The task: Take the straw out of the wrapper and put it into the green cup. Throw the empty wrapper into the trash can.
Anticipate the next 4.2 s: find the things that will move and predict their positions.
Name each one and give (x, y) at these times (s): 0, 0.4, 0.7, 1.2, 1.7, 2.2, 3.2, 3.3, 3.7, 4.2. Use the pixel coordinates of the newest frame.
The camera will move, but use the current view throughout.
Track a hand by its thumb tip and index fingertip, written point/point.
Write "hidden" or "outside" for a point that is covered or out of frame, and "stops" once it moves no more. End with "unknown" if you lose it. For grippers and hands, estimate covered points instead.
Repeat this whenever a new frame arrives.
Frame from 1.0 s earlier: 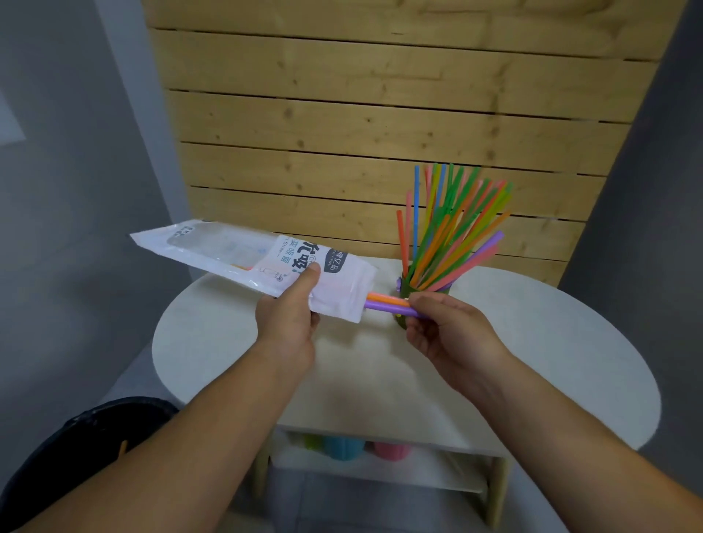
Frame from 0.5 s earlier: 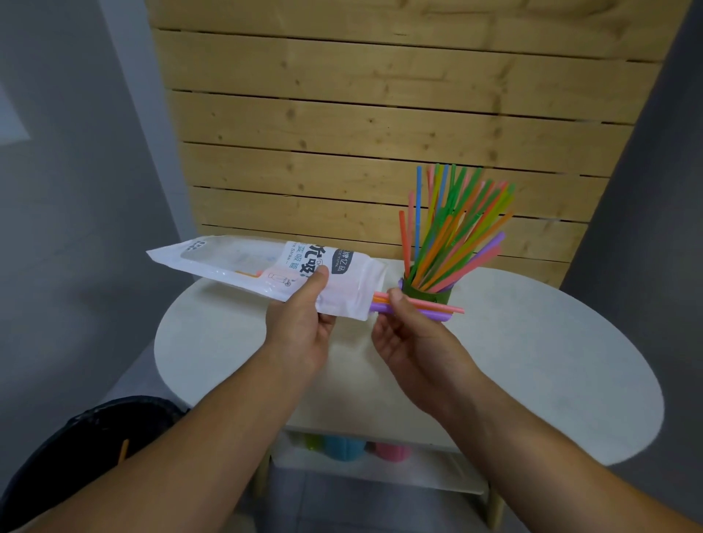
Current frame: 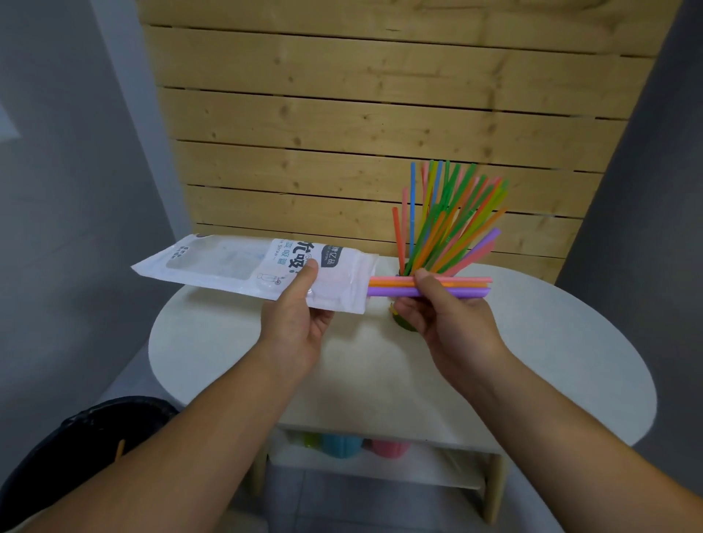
white plastic straw wrapper: (259, 269) (235, 276) (251, 273) (259, 271) (255, 270) (263, 270) (271, 267) (280, 267) (290, 274) (160, 385)
bunch of orange, pink and purple straws: (393, 287) (476, 267) (534, 256) (469, 255) (507, 245) (473, 246) (446, 254) (447, 255) (451, 263) (451, 263)
left hand: (320, 262)/(311, 257) (305, 263)/(294, 262) (324, 269)/(308, 262) (330, 274)/(316, 265) (323, 271)/(311, 261) (327, 273)/(314, 263) (334, 276)/(319, 259) (337, 277)/(322, 260) (336, 287)/(326, 269) (191, 386)/(204, 366)
right hand: (417, 273)/(411, 276) (505, 254)/(498, 257) (558, 235)/(551, 239) (472, 237)/(470, 247) (515, 220)/(508, 232) (475, 222)/(470, 237) (440, 246)/(443, 252) (440, 251)/(447, 254) (441, 280)/(458, 308) (265, 364)/(251, 392)

